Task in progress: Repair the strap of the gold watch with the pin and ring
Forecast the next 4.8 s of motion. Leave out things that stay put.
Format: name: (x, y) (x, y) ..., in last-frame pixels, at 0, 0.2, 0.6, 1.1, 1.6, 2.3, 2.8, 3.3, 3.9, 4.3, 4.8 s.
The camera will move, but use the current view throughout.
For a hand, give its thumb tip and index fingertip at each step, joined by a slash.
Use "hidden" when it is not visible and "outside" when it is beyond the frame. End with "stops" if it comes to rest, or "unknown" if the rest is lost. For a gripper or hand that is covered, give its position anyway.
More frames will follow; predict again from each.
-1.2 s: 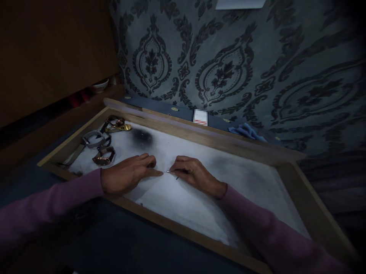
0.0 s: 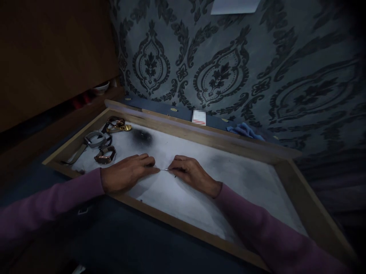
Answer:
thin silver metal pin tool: (169, 170) (169, 170) (169, 170) (167, 170) (169, 169) (160, 164) (158, 163) (152, 164) (153, 162) (155, 161) (159, 160)
left hand: (142, 170)/(160, 173) (143, 169)/(160, 173) (145, 170)/(160, 173) (147, 170)/(160, 174) (143, 172)/(160, 173) (143, 172)/(155, 175) (141, 170)/(150, 176) (139, 168)/(150, 174) (138, 169)/(149, 175) (138, 169)/(150, 174) (143, 169)/(154, 173)
right hand: (169, 169)/(167, 174) (169, 169)/(168, 174) (167, 169)/(168, 175) (167, 169)/(167, 174) (166, 170)/(165, 174) (157, 164)/(157, 168) (155, 164)/(156, 168) (151, 164)/(154, 171) (152, 162)/(156, 171) (151, 159)/(156, 168) (155, 159)/(159, 168)

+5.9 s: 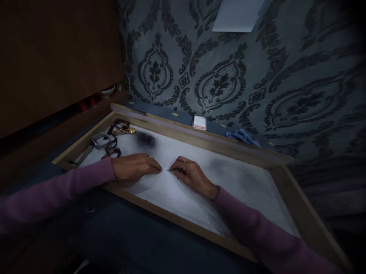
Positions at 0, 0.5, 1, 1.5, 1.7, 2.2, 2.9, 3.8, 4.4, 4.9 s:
thin silver metal pin tool: (173, 170) (168, 173) (168, 173) (167, 173) (167, 173) (165, 174) (165, 174) (162, 172) (165, 169) (166, 167)
left hand: (146, 171)/(160, 177) (144, 173)/(161, 174) (145, 175)/(160, 176) (145, 175)/(160, 176) (145, 175)/(159, 176) (146, 175)/(160, 176) (145, 176)/(159, 177) (147, 173)/(160, 177) (150, 168)/(161, 167) (151, 174)/(163, 169)

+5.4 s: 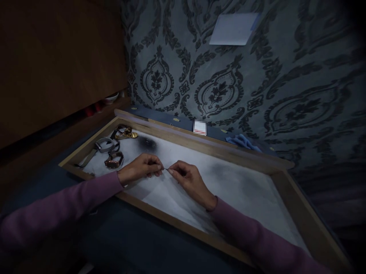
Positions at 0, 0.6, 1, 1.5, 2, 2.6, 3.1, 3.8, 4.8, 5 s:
thin silver metal pin tool: (168, 169) (167, 170) (167, 170) (168, 167) (171, 165) (175, 164) (177, 163) (172, 167) stops
right hand: (168, 170)/(169, 174) (167, 170)/(167, 175) (167, 169)/(168, 176) (167, 164)/(169, 168) (170, 163)/(170, 164) (174, 159)/(175, 164) (176, 160)/(177, 165) (168, 165)/(169, 169) stops

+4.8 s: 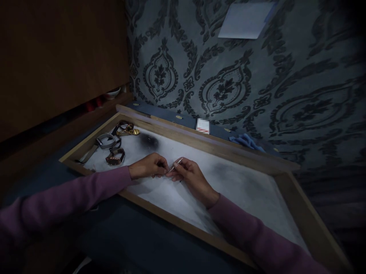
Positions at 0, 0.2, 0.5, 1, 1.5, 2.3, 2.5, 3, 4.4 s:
thin silver metal pin tool: (175, 165) (175, 165) (175, 166) (174, 166) (172, 167) (166, 171) (166, 170) (169, 168) (169, 168)
left hand: (167, 173)/(167, 173) (167, 173)/(168, 173) (166, 172)/(167, 173) (165, 172)/(168, 175) (163, 173)/(167, 175) (158, 171)/(164, 173) stops
right hand: (172, 163)/(174, 167) (172, 163)/(174, 167) (171, 162)/(173, 167) (171, 162)/(173, 167) (169, 165)/(171, 171) (163, 169)/(167, 178) (163, 169)/(167, 177) (166, 165)/(169, 172) (166, 167)/(171, 175)

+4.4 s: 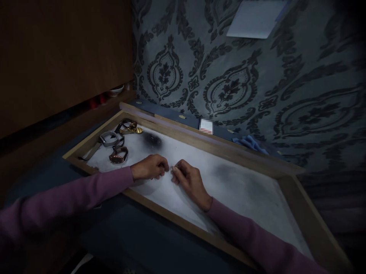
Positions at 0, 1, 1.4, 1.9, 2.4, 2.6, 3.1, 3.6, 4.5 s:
thin silver metal pin tool: (173, 168) (177, 166) (179, 165) (179, 166) (181, 165) (181, 166) (186, 163) (189, 162) (185, 166)
left hand: (163, 170)/(168, 172) (170, 173)/(169, 178) (171, 174)/(170, 177) (172, 175)/(170, 176) (175, 175)/(171, 177) (174, 174)/(171, 176) (171, 174)/(171, 176) stops
right hand: (171, 167)/(175, 175) (175, 162)/(176, 170) (174, 162)/(176, 169) (180, 162)/(176, 165) (180, 161)/(178, 169) (182, 160)/(180, 167) (186, 157)/(184, 163) (188, 155)/(188, 162) (183, 162)/(183, 168)

